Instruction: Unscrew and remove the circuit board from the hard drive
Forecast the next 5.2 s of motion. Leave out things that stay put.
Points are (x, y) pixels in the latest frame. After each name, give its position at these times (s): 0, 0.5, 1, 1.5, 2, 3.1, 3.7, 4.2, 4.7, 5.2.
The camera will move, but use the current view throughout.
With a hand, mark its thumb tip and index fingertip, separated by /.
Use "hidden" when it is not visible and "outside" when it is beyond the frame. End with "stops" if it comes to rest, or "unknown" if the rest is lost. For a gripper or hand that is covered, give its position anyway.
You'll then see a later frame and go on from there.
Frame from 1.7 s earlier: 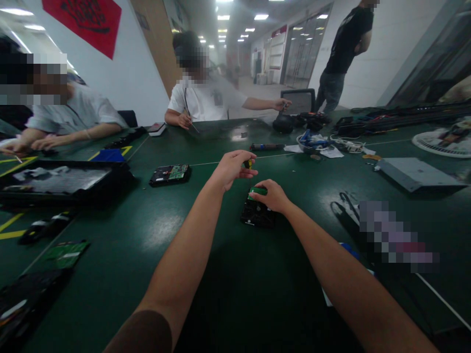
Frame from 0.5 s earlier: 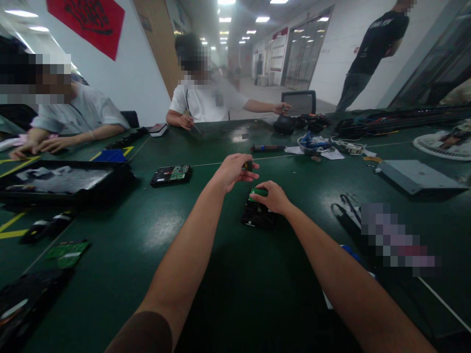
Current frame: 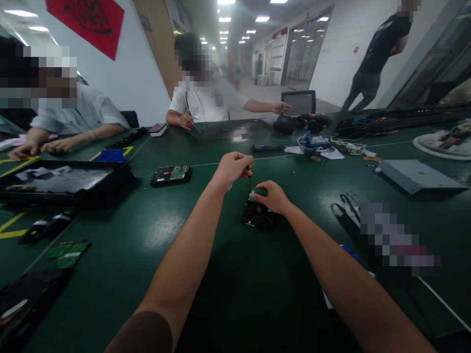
left hand: (253, 157)/(251, 160) (252, 155)/(255, 157) (250, 158)/(251, 160) (251, 157)/(249, 160) (253, 157)/(259, 159) (258, 158)/(260, 162) (250, 160)/(252, 164) (258, 159)/(259, 162) (255, 156)/(260, 164) (254, 161)/(253, 165)

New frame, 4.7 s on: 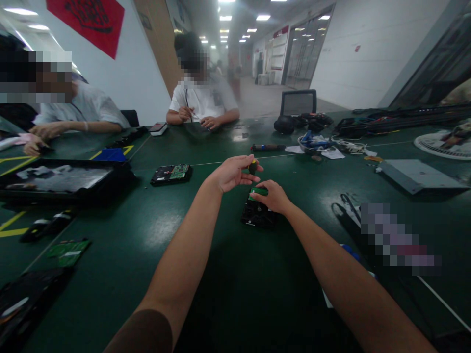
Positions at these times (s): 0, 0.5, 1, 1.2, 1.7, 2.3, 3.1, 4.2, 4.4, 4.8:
left hand: (255, 156)/(259, 163) (253, 160)/(252, 164) (258, 157)/(259, 161) (254, 153)/(259, 160) (248, 152)/(250, 158) (256, 159)/(252, 163) (258, 157)/(260, 158) (258, 160)/(252, 163) (259, 158)/(253, 161) (257, 159)/(261, 162)

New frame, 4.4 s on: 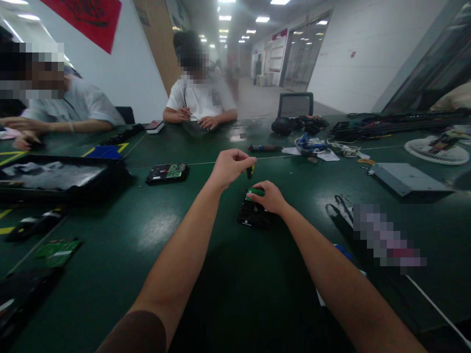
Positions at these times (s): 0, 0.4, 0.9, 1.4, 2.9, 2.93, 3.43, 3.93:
black and yellow screwdriver: (250, 171) (250, 170) (247, 166) (247, 165) (248, 162) (250, 162) (266, 171) (293, 166)
left hand: (257, 159)/(251, 161) (255, 160)/(258, 162) (249, 157)/(254, 159) (258, 162)/(255, 163) (258, 156)/(257, 158) (259, 156)/(259, 158) (281, 163)/(279, 163) (220, 212)/(218, 203)
right hand: (248, 194)/(253, 189) (248, 194)/(252, 188) (248, 194)/(253, 188) (249, 194)/(253, 189) (259, 178)/(254, 188) (261, 177)/(255, 186) (269, 179)/(273, 162) (284, 164)/(285, 170)

